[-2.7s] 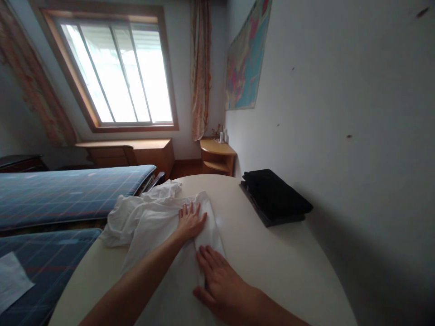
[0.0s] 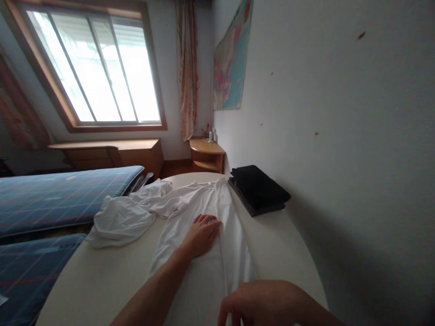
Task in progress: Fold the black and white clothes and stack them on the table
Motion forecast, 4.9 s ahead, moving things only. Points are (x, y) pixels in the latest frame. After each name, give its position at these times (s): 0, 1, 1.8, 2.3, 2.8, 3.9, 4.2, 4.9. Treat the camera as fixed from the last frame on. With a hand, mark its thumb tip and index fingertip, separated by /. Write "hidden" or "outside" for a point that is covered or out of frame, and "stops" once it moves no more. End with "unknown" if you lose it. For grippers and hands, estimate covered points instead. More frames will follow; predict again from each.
white T-shirt: (204, 246) (207, 245) (206, 242) (209, 245) (211, 242) (209, 240) stops
left hand: (217, 228)/(223, 224) (204, 227)/(201, 213) (233, 310)/(251, 295) (253, 317)/(262, 296) (160, 208)/(158, 203) (151, 193)/(152, 193) (156, 200)/(155, 192) (156, 201)/(152, 192)
right hand: outside (226, 233)/(226, 224) (216, 212)/(218, 203) (218, 212)/(223, 207) (212, 206)/(216, 199) (213, 207)/(216, 198) (212, 207)/(216, 198) (172, 240)/(172, 221)

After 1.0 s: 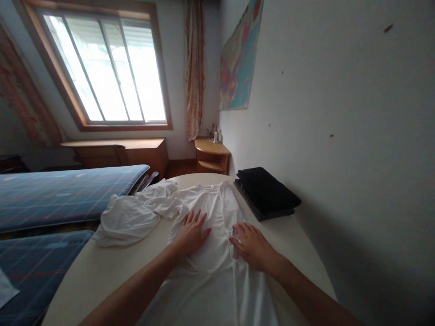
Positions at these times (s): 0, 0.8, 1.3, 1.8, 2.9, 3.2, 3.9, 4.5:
white T-shirt: (212, 249) (211, 246) (214, 249) (215, 246) (213, 244) (214, 243) (216, 242) (215, 239)
left hand: (209, 230)/(206, 215) (239, 323)/(259, 307) outside/(271, 309) (165, 209)/(163, 203) (156, 193)/(157, 193) (161, 201)/(160, 192) (161, 201)/(158, 192) (160, 208)/(160, 196)
right hand: (231, 238)/(231, 228) (221, 215)/(223, 205) (223, 216)/(228, 210) (217, 209)/(221, 201) (218, 209)/(222, 201) (217, 209)/(222, 201) (176, 243)/(177, 223) (186, 206)/(187, 197)

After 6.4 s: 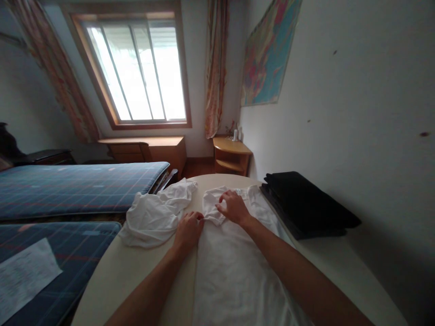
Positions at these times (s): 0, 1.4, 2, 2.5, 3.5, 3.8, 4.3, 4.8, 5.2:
white T-shirt: (238, 251) (237, 247) (238, 248) (237, 247) (242, 246) (248, 249) (251, 248) (250, 249) (238, 241)
left hand: (202, 220)/(203, 220) (203, 219)/(203, 219) (205, 218)/(207, 215) (205, 219)/(209, 218) (212, 229)/(217, 215) (224, 244)/(235, 226) (238, 252)/(244, 235) (234, 253)/(232, 226) (222, 241)/(219, 219)
right hand: (217, 206)/(220, 203) (206, 207)/(205, 205) (217, 206)/(221, 196) (217, 202)/(217, 194) (216, 195)/(216, 191) (230, 199)/(225, 191) (231, 202)/(228, 196) (228, 219)/(227, 207) (224, 206)/(225, 196)

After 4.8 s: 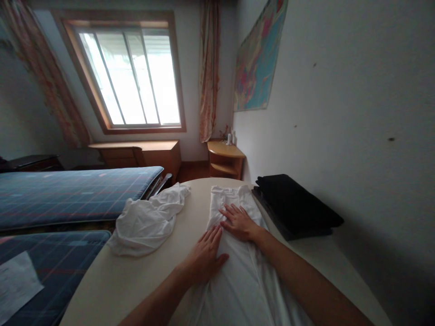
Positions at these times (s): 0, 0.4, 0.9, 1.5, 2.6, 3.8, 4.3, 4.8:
white T-shirt: (241, 252) (230, 244) (232, 251) (234, 254) (239, 263) (239, 268) stops
left hand: (226, 257)/(224, 230) (214, 245)/(211, 223) (187, 272)/(197, 261) (194, 317)/(211, 276) outside outside outside outside
right hand: (220, 222)/(219, 210) (216, 209)/(217, 200) (225, 217)/(217, 212) (219, 211)/(216, 213) (263, 304)/(246, 306) (258, 281)/(246, 258) (265, 287)/(253, 266) (263, 279)/(260, 281)

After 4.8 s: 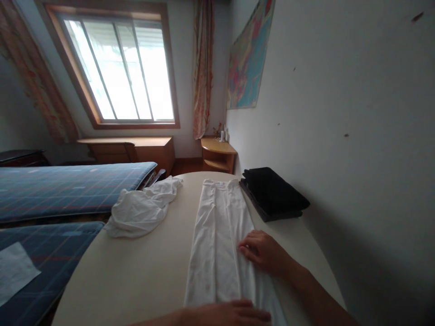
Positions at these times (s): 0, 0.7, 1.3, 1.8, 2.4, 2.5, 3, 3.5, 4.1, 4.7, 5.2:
white T-shirt: (222, 243) (223, 239) (223, 238) (225, 239) (225, 238) (225, 238) (225, 238) (219, 231) (216, 228) (217, 232) (218, 234)
left hand: outside (207, 299)/(217, 301) (211, 302)/(217, 301) (220, 303)/(226, 305) (231, 316)/(227, 312) (232, 316)/(226, 311) (226, 313)/(238, 275) (208, 255)/(216, 234) (191, 230)/(200, 226) stops
right hand: (241, 248)/(239, 250) (215, 204)/(219, 209) (214, 203)/(216, 206) (218, 199)/(219, 200) (219, 202)/(218, 202) (218, 202)/(218, 202) (218, 204)/(217, 200) (209, 201)/(212, 193) (192, 251)/(196, 246) (183, 305)/(181, 301) outside

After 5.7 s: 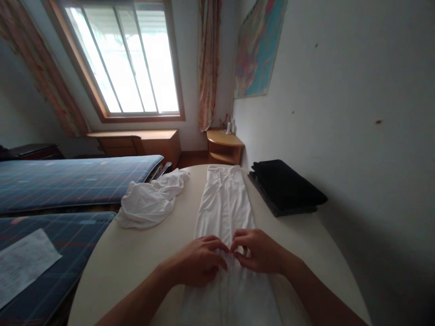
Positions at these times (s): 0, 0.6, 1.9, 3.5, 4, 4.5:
left hand: (213, 270)/(229, 274) (214, 272)/(221, 278) (222, 308)/(229, 309) (239, 304)/(254, 296) unknown
right hand: (238, 256)/(232, 258) (231, 235)/(223, 229) (220, 231)/(216, 229) (219, 189)/(221, 192) (220, 190)/(222, 189) (229, 190)/(230, 189)

